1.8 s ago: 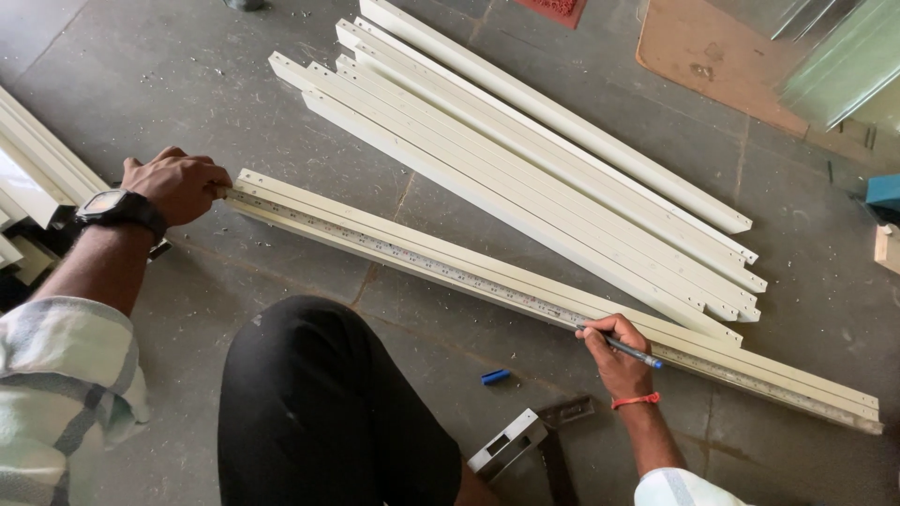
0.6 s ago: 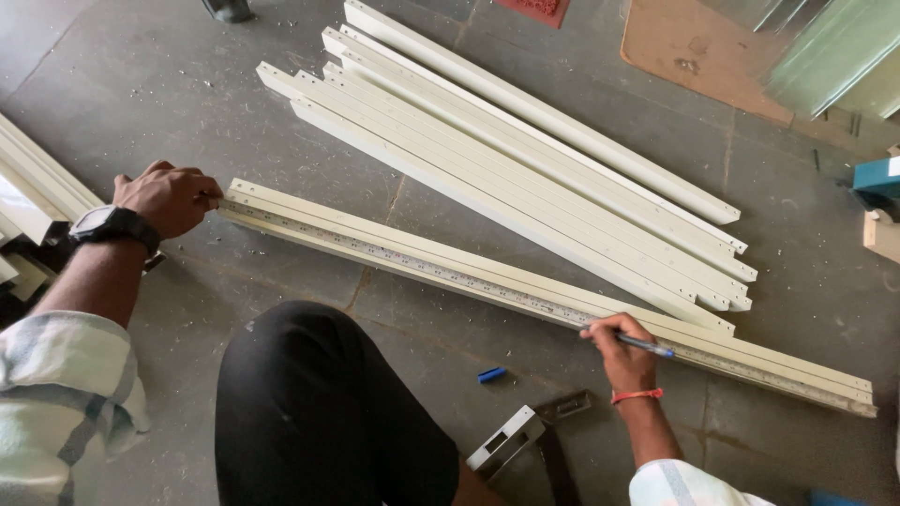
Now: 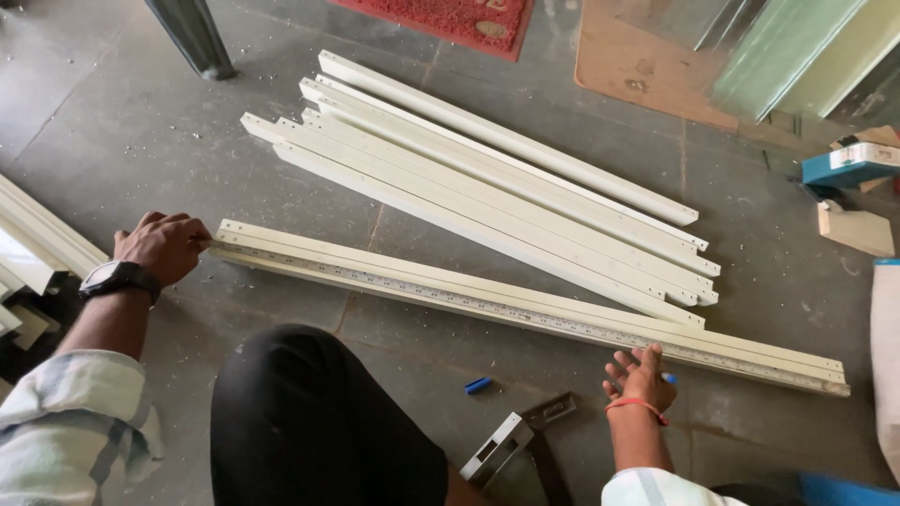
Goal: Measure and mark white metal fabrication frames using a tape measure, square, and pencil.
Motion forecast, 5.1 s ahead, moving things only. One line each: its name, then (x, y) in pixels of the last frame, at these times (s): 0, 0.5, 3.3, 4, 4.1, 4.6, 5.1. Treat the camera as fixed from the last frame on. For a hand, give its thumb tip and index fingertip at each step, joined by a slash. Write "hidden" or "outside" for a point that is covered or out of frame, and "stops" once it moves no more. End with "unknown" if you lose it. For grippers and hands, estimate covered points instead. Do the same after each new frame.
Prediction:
pen with blue end: (664, 375) (683, 394) hidden (747, 409) (747, 410) (739, 408) (740, 408)
white and blue tape measure: (529, 315) (539, 333) (495, 336) stops
left hand: (202, 241)/(209, 239) (199, 233)/(200, 229) (186, 269)/(198, 276) (245, 279)/(226, 271) (245, 277)/(229, 270) stops
right hand: (658, 346)/(634, 354) (668, 362)/(644, 366) unknown

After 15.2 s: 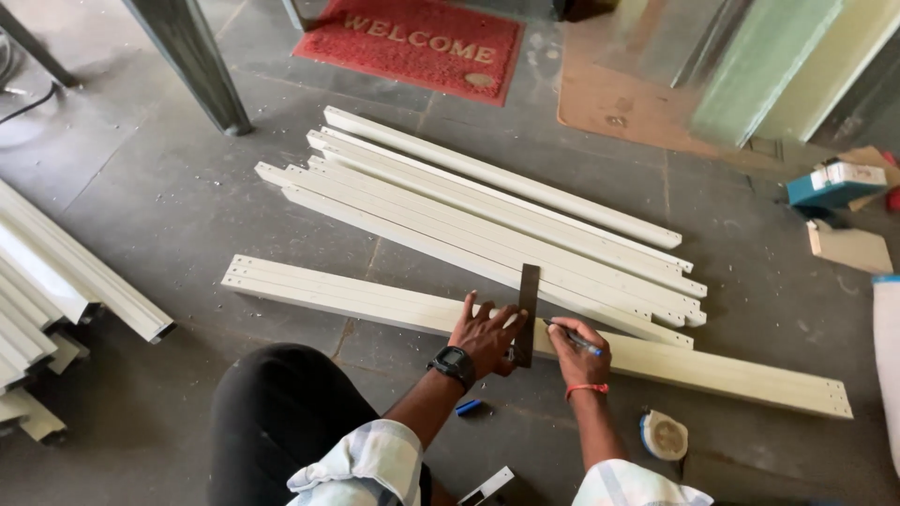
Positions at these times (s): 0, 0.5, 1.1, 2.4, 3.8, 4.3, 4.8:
pen with blue end: (575, 337) (572, 328) (573, 344) (567, 348) (667, 336) (669, 334) (640, 335)
dark metal try square: (526, 320) (525, 316) (523, 316) (520, 313) (574, 472) (546, 443) (546, 443)
metal template with rectangular cutout: (488, 489) (488, 489) (488, 489) (488, 489) (488, 489) (527, 419) (565, 350)
left hand: (509, 369)/(523, 309) (510, 369)/(522, 308) (508, 368)/(521, 307) (504, 367)/(519, 305) (560, 454)/(589, 433) (502, 480)/(486, 471) (540, 349)/(554, 338)
right hand: (555, 326)/(556, 320) (547, 320)/(548, 318) (547, 334)/(551, 341) (541, 334)/(546, 338) (641, 332)/(649, 332) (644, 328)/(654, 332) (620, 328)/(630, 331)

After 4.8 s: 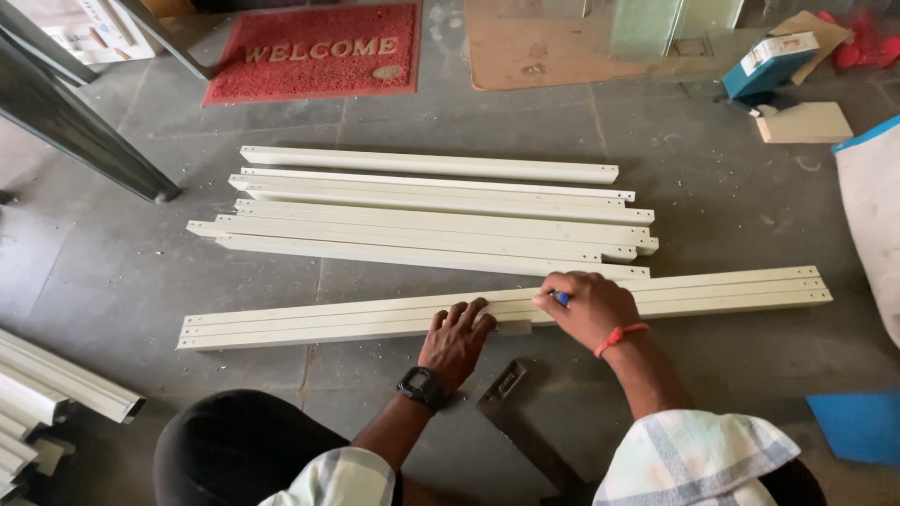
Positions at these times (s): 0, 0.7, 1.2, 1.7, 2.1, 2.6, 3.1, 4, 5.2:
pen with blue end: (557, 297) (529, 325) (527, 327) (587, 459) outside outside outside outside outside
metal template with rectangular cutout: (503, 327) (499, 331) (500, 333) outside outside outside outside outside outside
long white metal frame bar: (509, 318) (512, 316) (506, 325) (515, 457) (533, 484) (560, 490) (565, 502) outside outside
left hand: (478, 333)/(489, 319) (473, 338)/(482, 315) (479, 340)/(488, 322) outside outside outside outside outside outside
right hand: (534, 296)/(549, 295) (525, 339)/(524, 318) (540, 340)/(524, 315) outside/(569, 476) outside outside/(563, 505) outside outside outside

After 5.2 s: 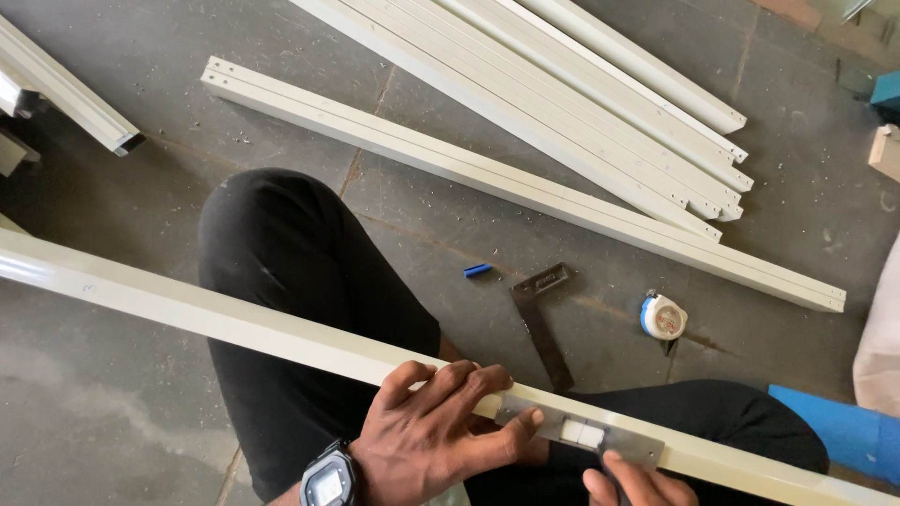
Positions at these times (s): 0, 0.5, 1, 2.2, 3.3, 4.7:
pen with blue end: (613, 481) (615, 493) hidden (532, 465) (592, 491) hidden
metal template with rectangular cutout: (581, 433) (583, 438) (581, 436) (594, 445) stops
long white metal frame bar: (562, 419) (566, 424) (562, 429) (575, 436) stops
left hand: (498, 440)/(534, 420) (497, 441)/(535, 420) (504, 427)/(530, 405) (518, 442)/(540, 413) stops

